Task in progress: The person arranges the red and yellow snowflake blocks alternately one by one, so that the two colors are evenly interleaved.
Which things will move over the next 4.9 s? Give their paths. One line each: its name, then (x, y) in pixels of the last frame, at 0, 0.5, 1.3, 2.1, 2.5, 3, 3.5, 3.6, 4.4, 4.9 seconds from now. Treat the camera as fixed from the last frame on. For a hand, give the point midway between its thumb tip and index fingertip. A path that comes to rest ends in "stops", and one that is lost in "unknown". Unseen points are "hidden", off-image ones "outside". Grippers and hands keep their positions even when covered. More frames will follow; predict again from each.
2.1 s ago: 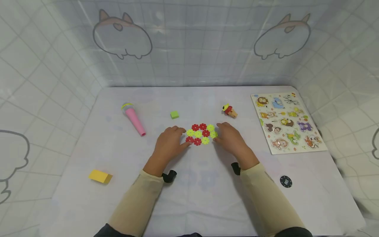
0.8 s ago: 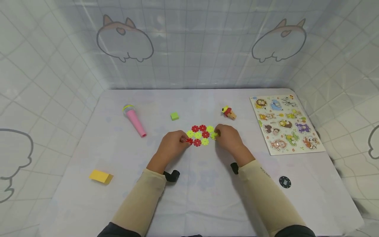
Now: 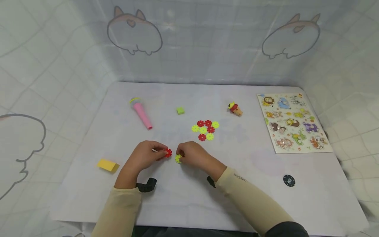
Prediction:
red snowflake block: (168, 153) (163, 159) (165, 160) (164, 161) (164, 161) hidden hidden hidden hidden hidden
red snowflake block: (208, 123) (208, 123) (208, 123) (208, 123) (208, 124) (207, 122) (190, 158) (188, 160) (180, 164) (182, 165)
left hand: (160, 153) (158, 160) (159, 163) (159, 164) (159, 164) (166, 163) (169, 164) (169, 164) (168, 163) (172, 163)
right hand: (174, 159) (171, 164) (167, 163) (207, 123) (205, 124) (204, 123) (186, 157) (184, 159) (176, 167) (204, 127)

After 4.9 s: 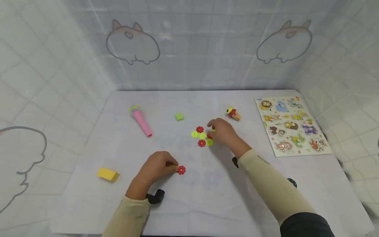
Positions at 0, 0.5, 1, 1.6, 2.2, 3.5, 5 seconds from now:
yellow snowflake block: (215, 129) (215, 129) (216, 131) (195, 168) (189, 171) stops
red snowflake block: (200, 130) (200, 130) (200, 130) (200, 130) (200, 130) (199, 129) (199, 170)
left hand: (171, 169) (176, 172) (177, 173) (177, 173) (177, 172) (185, 173) (185, 173)
right hand: (203, 132) (211, 130) (214, 132) (190, 168) (184, 175) (195, 130) (194, 163)

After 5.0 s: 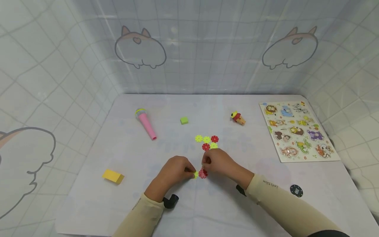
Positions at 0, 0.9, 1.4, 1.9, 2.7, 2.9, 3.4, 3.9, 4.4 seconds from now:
yellow snowflake block: (198, 138) (196, 141) (212, 172) stops
left hand: (189, 176) (189, 176) (190, 176) (190, 176) (190, 176) (195, 177) (198, 179) stops
right hand: (198, 166) (192, 142) (208, 171) (206, 176) (206, 173) (208, 161) (209, 142) (204, 147) (202, 150)

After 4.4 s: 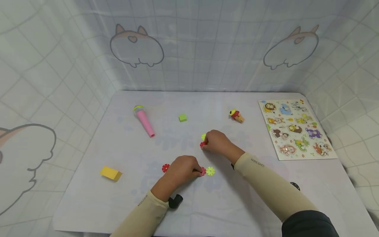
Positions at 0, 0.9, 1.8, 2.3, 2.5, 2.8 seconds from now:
red snowflake block: (203, 145) (203, 147) (220, 171) stops
right hand: (200, 148) (200, 149) (214, 171) (209, 145) (203, 139) (201, 138)

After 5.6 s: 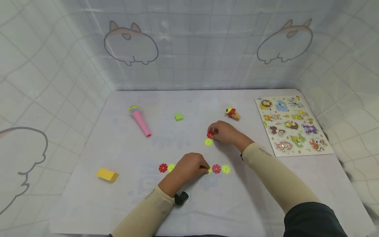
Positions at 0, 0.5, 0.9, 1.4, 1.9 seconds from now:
red snowflake block: (210, 135) (222, 140) (238, 165) (236, 169) (235, 169)
right hand: (205, 136) (220, 141) (234, 166) (231, 165) (203, 144)

